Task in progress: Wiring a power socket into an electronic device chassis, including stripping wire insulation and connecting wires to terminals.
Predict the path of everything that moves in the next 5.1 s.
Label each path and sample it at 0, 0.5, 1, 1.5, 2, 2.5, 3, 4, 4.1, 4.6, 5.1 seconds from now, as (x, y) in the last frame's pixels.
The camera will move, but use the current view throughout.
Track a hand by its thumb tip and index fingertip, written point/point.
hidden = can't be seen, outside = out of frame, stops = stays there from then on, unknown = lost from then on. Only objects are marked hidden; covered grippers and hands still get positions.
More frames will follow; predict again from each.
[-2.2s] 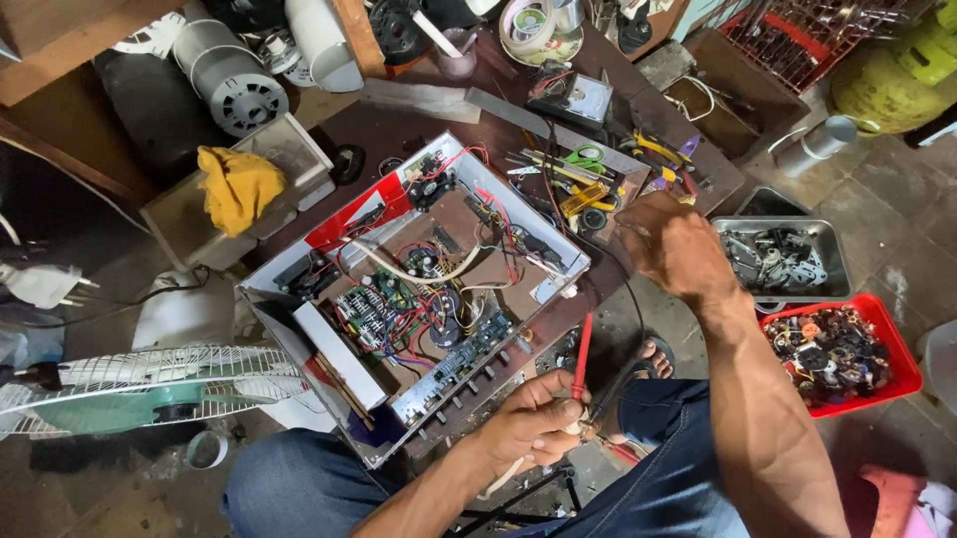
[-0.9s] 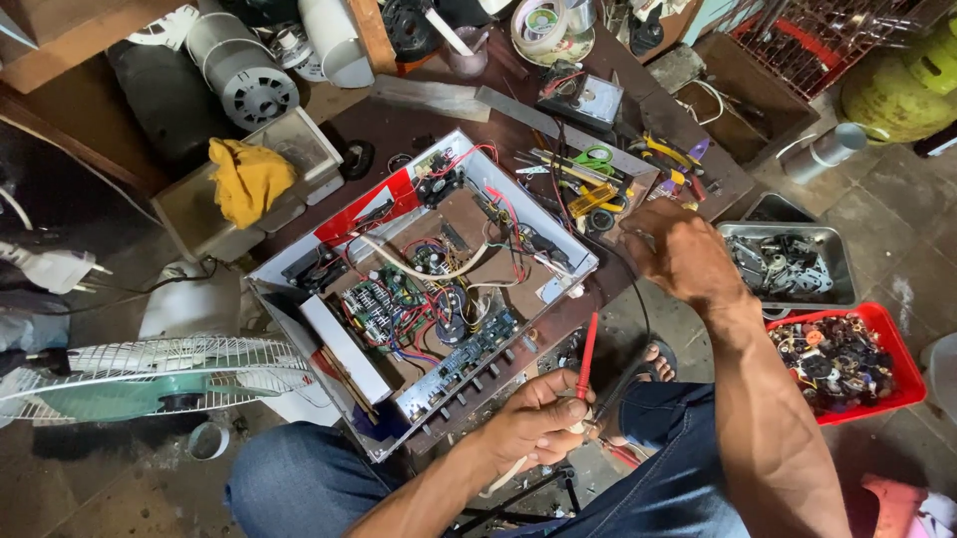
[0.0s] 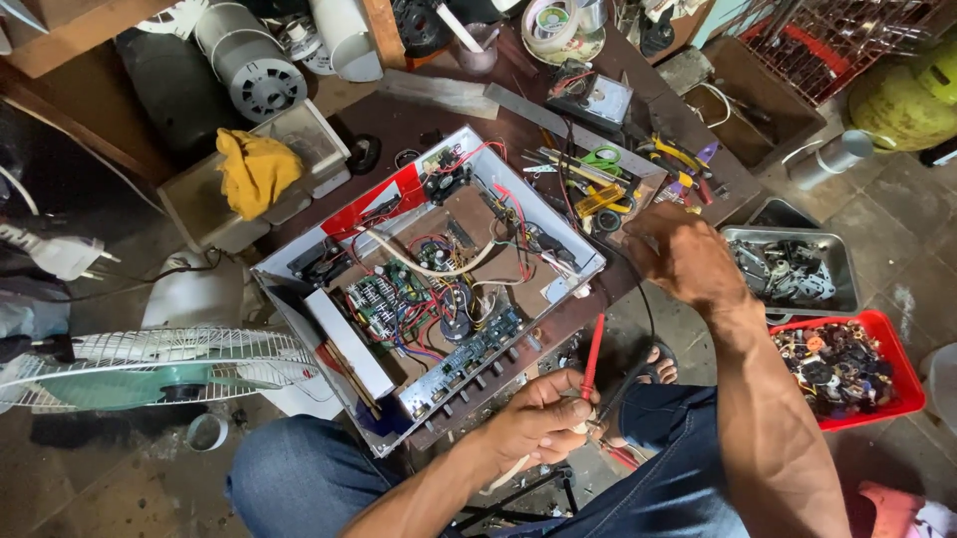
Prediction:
right hand: (634, 244)/(627, 234) (635, 243)/(641, 256) (639, 245)/(655, 268) (638, 244)/(652, 267) (637, 245)/(665, 282) (635, 244)/(656, 273) (633, 244)/(648, 267) (634, 244)/(637, 250) (634, 244)/(642, 261) (637, 245)/(645, 258) (638, 245)/(632, 246)

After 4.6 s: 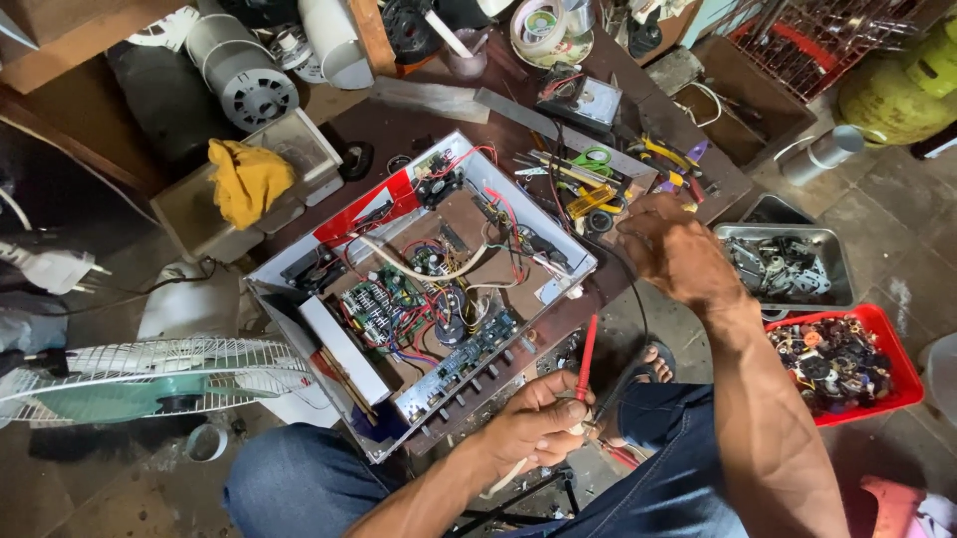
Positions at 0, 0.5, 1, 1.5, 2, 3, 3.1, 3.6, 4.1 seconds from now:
white power plug with cord: (576, 429) (576, 428) (576, 428) (577, 428) (577, 427) (557, 471) (562, 480) (528, 473) hidden
red and black multimeter probes: (588, 360) (588, 360) (588, 359) (587, 360) (588, 358) (686, 229) (667, 199) (603, 153) hidden
left hand: (578, 413)/(584, 403) (580, 413)/(585, 403) (579, 414)/(584, 403) (579, 414)/(584, 403) (578, 412)/(585, 401) (577, 525)/(594, 459) (579, 515)/(589, 468) (528, 505)/(534, 459) (505, 481)/(518, 462)
right hand: (630, 245)/(638, 257) (630, 244)/(625, 245) (627, 246)/(626, 245) (631, 246)/(627, 245) (631, 255)/(637, 257) (653, 241)/(659, 237) (637, 208)/(648, 196) (590, 183)/(614, 154) (513, 194)/(499, 172)

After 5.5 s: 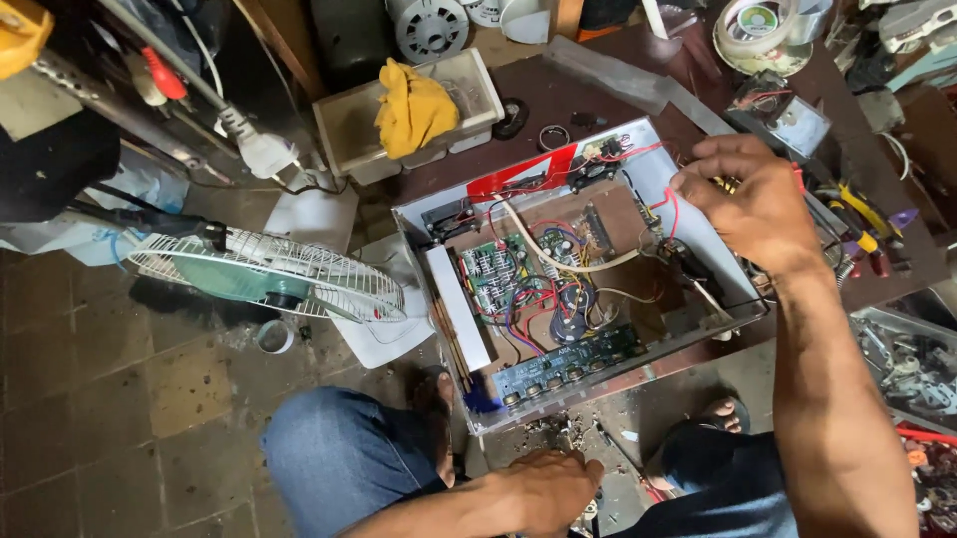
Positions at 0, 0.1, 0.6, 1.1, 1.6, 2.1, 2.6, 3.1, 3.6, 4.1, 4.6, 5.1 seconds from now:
white power plug with cord: (588, 513) (588, 513) (587, 515) (577, 520) (580, 523) (580, 527) (581, 526) (581, 528) outside (554, 492) (518, 492) (361, 454)
left hand: (561, 529)/(592, 474) (559, 523)/(592, 476) (560, 512)/(592, 476) (555, 531)/(583, 479) (555, 524)/(587, 481) (557, 532)/(588, 484) (556, 524)/(585, 488) outside/(581, 491) outside outside/(598, 519) outside outside
right hand: (677, 183)/(679, 178) (678, 184)/(681, 179) (655, 217)/(647, 200) (498, 288)/(499, 259) (513, 293)/(505, 261) (501, 282)/(493, 252) (471, 254)/(487, 232) (495, 215)/(514, 247) (562, 363)/(564, 339) (537, 494)/(540, 436) (498, 520)/(511, 469) (362, 513)/(356, 410)

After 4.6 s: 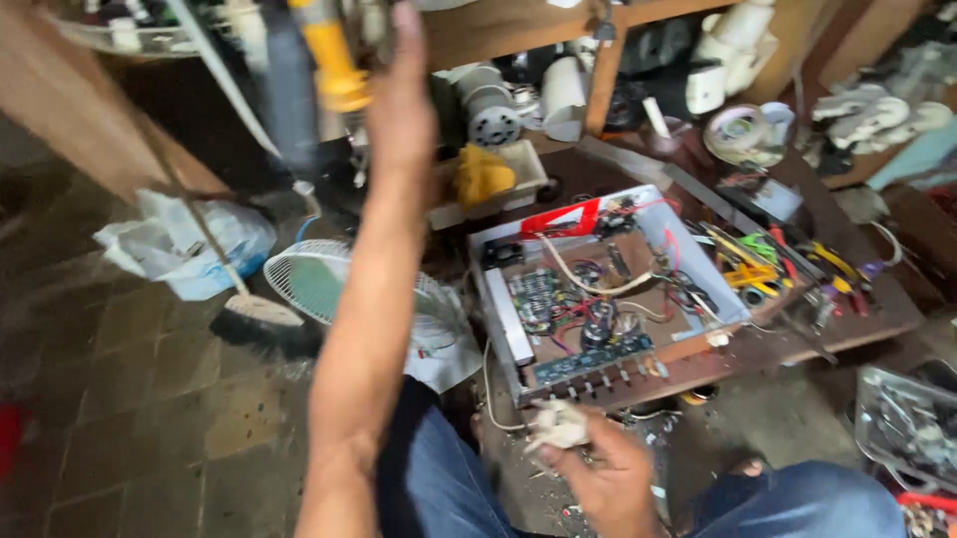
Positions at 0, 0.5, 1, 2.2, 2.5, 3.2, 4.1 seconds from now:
white power plug with cord: (558, 426) (471, 323) (403, 278) (681, 476) (655, 468) (448, 208) (368, 124)
beige power strip: hidden (311, 21) hidden hidden outside (338, 7) hidden
left hand: (403, 24)/(400, 21) (270, 19)/(328, 29) unknown
right hand: (542, 446)/(552, 409) (473, 350)/(466, 304) (406, 309)/(428, 253) (686, 507)/(689, 472) (657, 497)/(663, 462) (445, 238)/(465, 210) (357, 156)/(383, 117)

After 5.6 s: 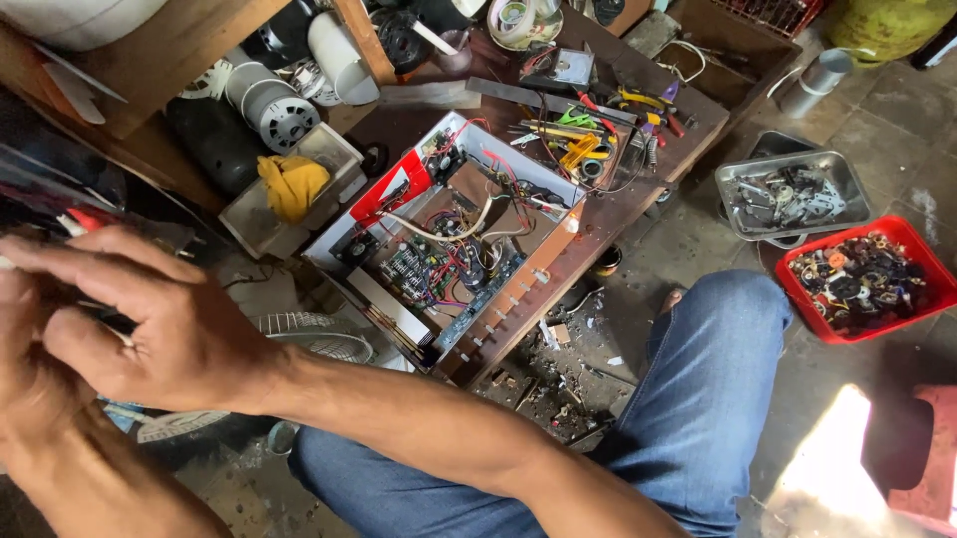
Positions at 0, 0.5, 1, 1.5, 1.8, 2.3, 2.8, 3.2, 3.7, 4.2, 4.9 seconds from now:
white power plug with cord: hidden hidden (48, 322) (32, 316) (32, 322) (28, 325) (27, 328) stops
right hand: (79, 299)/(36, 264) (522, 313)/(509, 321) (578, 230)/(582, 221) (575, 228)/(583, 224) (578, 227)/(585, 218) stops

